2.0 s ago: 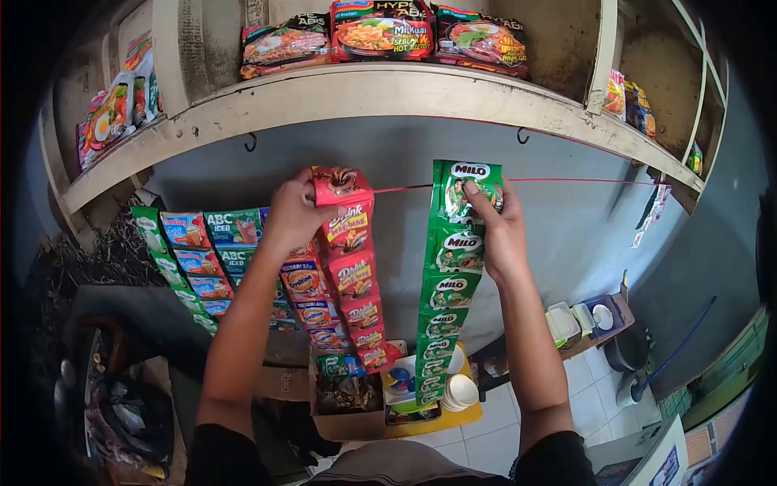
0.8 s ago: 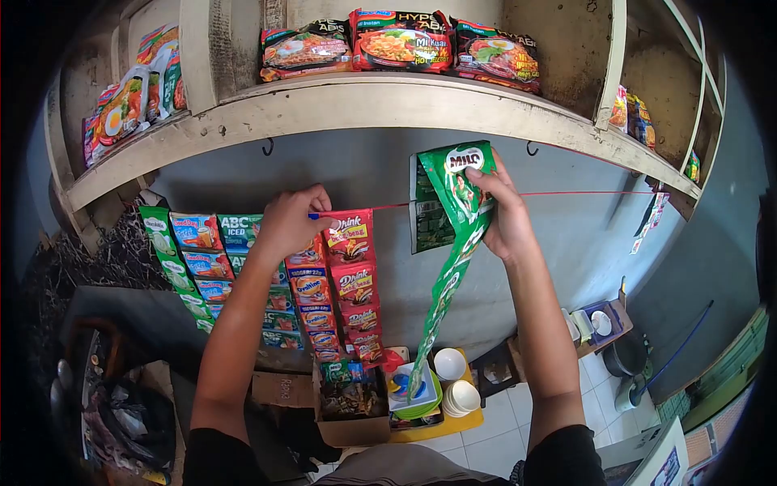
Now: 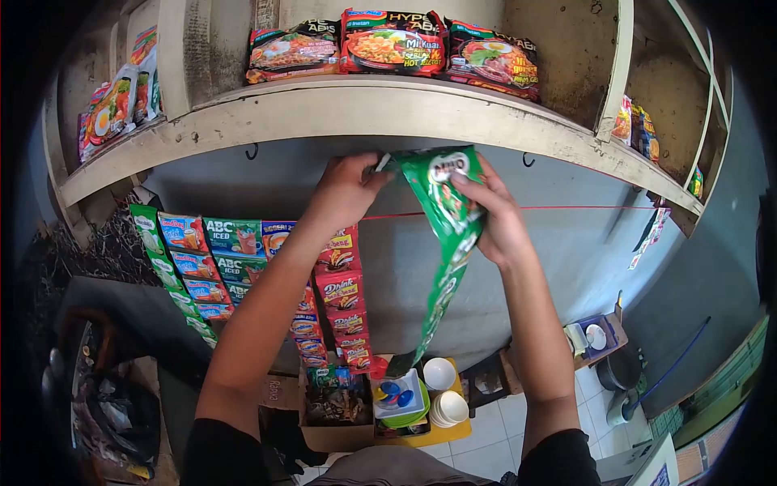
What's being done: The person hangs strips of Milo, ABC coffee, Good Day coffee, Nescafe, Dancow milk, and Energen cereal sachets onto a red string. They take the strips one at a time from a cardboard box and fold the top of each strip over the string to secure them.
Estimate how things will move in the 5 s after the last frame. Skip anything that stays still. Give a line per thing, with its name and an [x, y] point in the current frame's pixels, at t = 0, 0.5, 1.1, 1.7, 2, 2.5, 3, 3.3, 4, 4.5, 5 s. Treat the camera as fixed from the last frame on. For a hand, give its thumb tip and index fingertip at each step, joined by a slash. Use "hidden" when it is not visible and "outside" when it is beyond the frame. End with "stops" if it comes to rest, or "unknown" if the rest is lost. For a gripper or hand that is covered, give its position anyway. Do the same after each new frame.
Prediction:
long green Milo sachet strip: [453, 249] [406, 256] [396, 279] [404, 278] [400, 262] [388, 296] [387, 285] stops
left hand: [381, 176]/[386, 164] [402, 278]/[383, 259] [384, 226]/[387, 228] [384, 237]/[372, 220] [316, 226]/[308, 222] [318, 234]/[318, 221] [321, 282]/[322, 259] [326, 390]/[328, 381] [357, 459]/[347, 444] [326, 478]/[318, 466] [319, 467]/[313, 457]
right hand: [458, 178]/[448, 153] [422, 150]/[414, 151] [422, 187]/[420, 190] [410, 210]/[404, 207] [402, 207]/[403, 212] [396, 234]/[396, 232] [390, 247]/[386, 231] [376, 382]/[368, 370] [389, 457]/[380, 444] [350, 456]/[344, 442] [334, 433]/[334, 421]

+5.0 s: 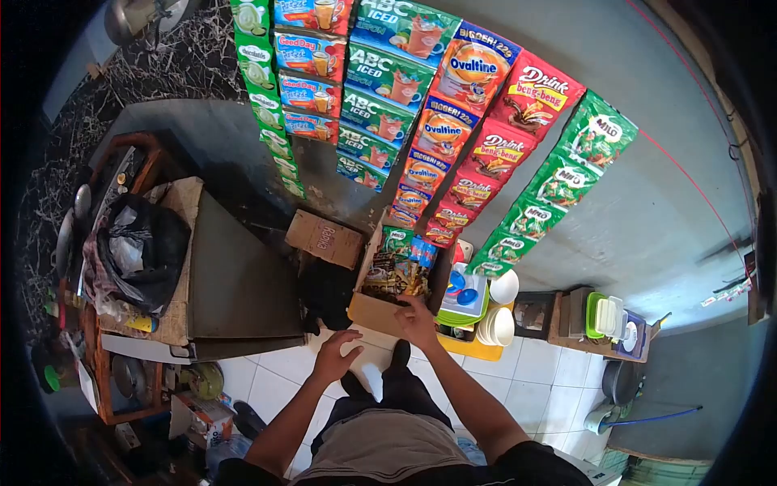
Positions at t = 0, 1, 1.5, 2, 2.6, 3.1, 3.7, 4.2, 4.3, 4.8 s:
gold-brown ABC coffee sachet strip: [392, 277] [382, 273] [396, 268] [358, 307] [384, 359] [448, 303] [460, 304] [451, 313] [442, 320] [430, 344]
short green Milo sachet strip: [397, 241] [397, 241] [397, 241] [397, 241] [397, 241] [396, 247] [401, 259] [381, 281] [368, 285] [358, 305]
left hand: [361, 349]/[359, 336] [384, 321]/[378, 310] [386, 303]/[379, 288] [336, 306]/[337, 296] [371, 360]/[370, 354] [398, 266]/[395, 259] [408, 242]/[392, 238] [382, 280]/[383, 252] [365, 291]/[367, 256] [342, 343]/[342, 278]
right hand: [394, 314]/[398, 299] [388, 276]/[396, 273] [413, 275]/[418, 273] [395, 289]/[393, 289] [435, 310]/[417, 302] [462, 300]/[462, 283] [487, 287]/[473, 287] [468, 303]/[460, 297] [460, 308]/[453, 300] [447, 348]/[454, 322]

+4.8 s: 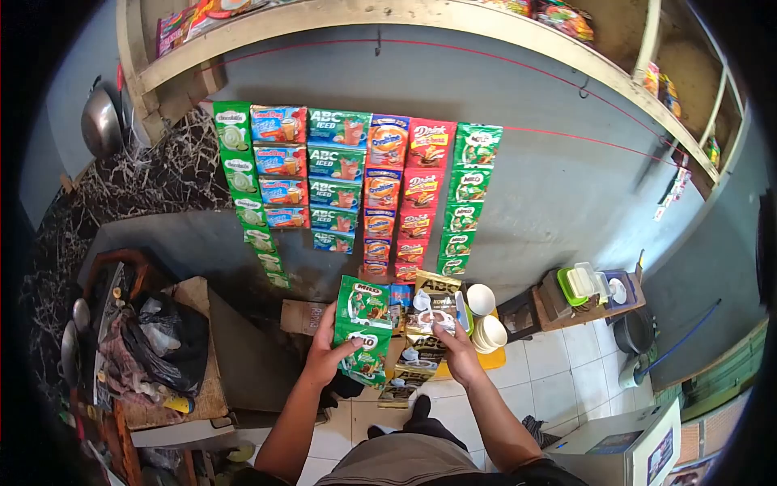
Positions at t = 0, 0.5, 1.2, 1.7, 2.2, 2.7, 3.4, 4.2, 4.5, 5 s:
gold-brown ABC coffee sachet strip: [426, 334] [500, 302] [566, 196] [549, 153] [542, 151] [527, 155] [523, 156] [520, 177] [515, 173] [509, 174]
short green Milo sachet strip: [363, 329] [427, 300] [466, 133] [461, 142] [468, 131] [467, 164] stops
left hand: [361, 341]/[347, 299] [442, 307]/[425, 254] [491, 114]/[491, 93] [488, 120]/[478, 101] [481, 105]/[477, 87] [478, 134]/[479, 127] [479, 132]/[480, 122] [480, 138]/[482, 125] stops
right hand: [437, 327]/[436, 312] [519, 297]/[512, 283] [587, 178]/[577, 164] [558, 117]/[550, 107] [548, 111]/[540, 101] [530, 115]/[523, 107] [522, 90]/[523, 90] [532, 138]/[524, 135] [528, 142]/[530, 138] [520, 116]/[515, 130]

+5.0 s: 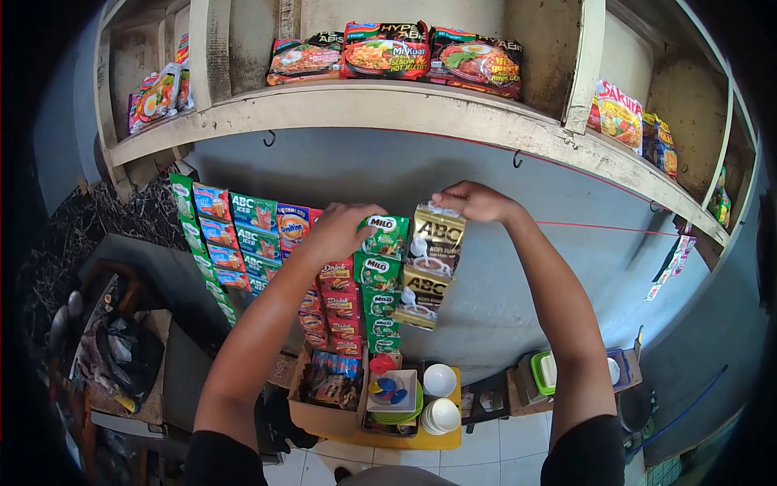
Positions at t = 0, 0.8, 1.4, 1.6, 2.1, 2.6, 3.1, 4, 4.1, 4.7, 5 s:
blue-gold Good Day sachet strip: hidden hidden hidden hidden hidden [306, 384] [321, 387] [311, 377] [314, 379] [299, 391] [296, 399]
left hand: [374, 229]/[384, 213] [378, 226]/[380, 208] [338, 361]/[335, 348] [344, 434]/[337, 421] [327, 438]/[321, 421] [291, 445]/[289, 432] [315, 430]/[313, 422] [305, 388]/[304, 394] [308, 388]/[311, 400] [292, 391]/[289, 392] [289, 400]/[286, 400]
right hand: [434, 199]/[437, 214] [436, 234]/[431, 220] [446, 355]/[441, 335] [428, 415]/[429, 401] [334, 442]/[329, 424] [302, 419]/[304, 404] [316, 384]/[324, 371] [325, 377]/[328, 370] [324, 379]/[327, 371] [336, 374]/[336, 360] [340, 369]/[338, 355]

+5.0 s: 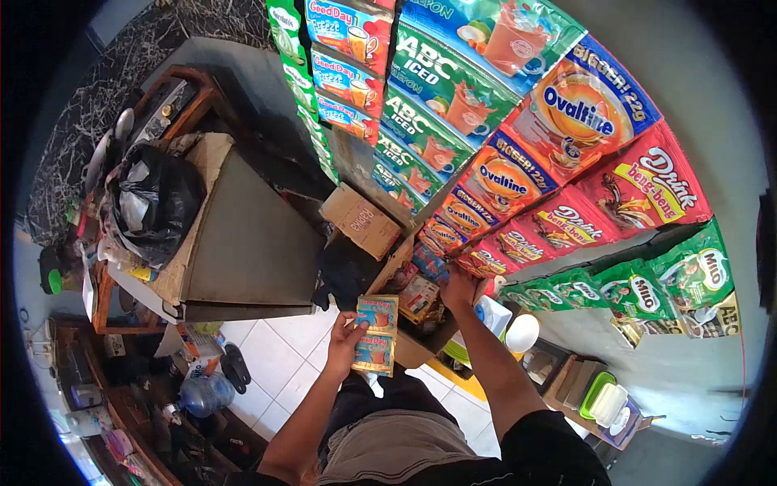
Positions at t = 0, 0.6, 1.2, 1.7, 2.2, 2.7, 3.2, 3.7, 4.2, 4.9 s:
blue-gold Good Day sachet strip: [376, 334] [358, 338] [341, 336] [313, 371] [439, 460] [711, 417] [713, 346] [705, 346] [704, 344] [705, 358]
blue Nescafe sachet strip: [431, 265] [435, 265] [431, 291] [424, 358] [533, 461] [684, 452] [717, 403] [715, 373] [702, 374] [705, 368]
left hand: [365, 324]/[360, 318] [347, 332]/[342, 325] [329, 339]/[335, 323] [301, 382]/[300, 338] outside/[459, 469] unknown
right hand: [442, 281]/[449, 264] [440, 277]/[452, 268] [442, 305]/[441, 308] [440, 400]/[442, 381] outside/[580, 483] unknown

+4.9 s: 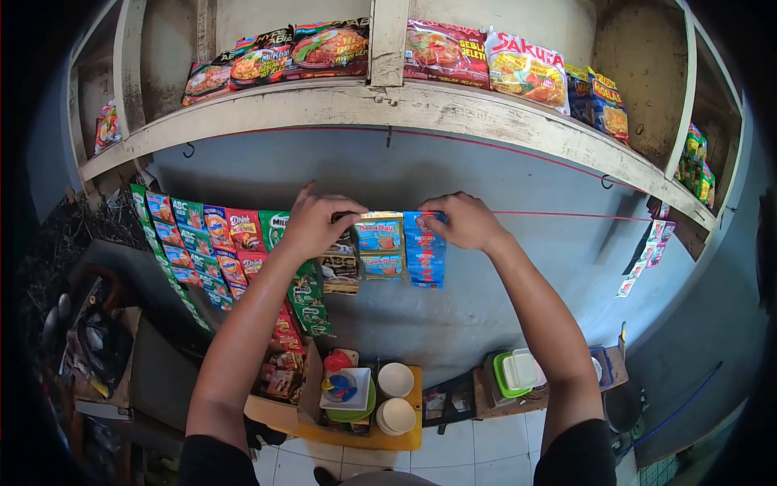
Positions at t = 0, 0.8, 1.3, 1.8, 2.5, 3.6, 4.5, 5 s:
yellow-white Good Day cappuccino sachet strip: hidden hidden hidden [258, 377] [277, 378] [222, 371] [246, 326] [226, 326]
left hand: [355, 218]/[361, 211] [308, 352]/[302, 326] [210, 413]/[207, 402] [196, 418]/[196, 411] [217, 392]/[217, 385] [210, 394]/[215, 385] [151, 278]/[197, 297] [155, 283]/[194, 299]
right hand: [423, 222]/[424, 216] [376, 329]/[371, 293] [322, 413]/[320, 399] [256, 396]/[268, 386] [280, 384]/[285, 385] [236, 345]/[235, 343] [234, 347]/[243, 332] [226, 353]/[241, 341]

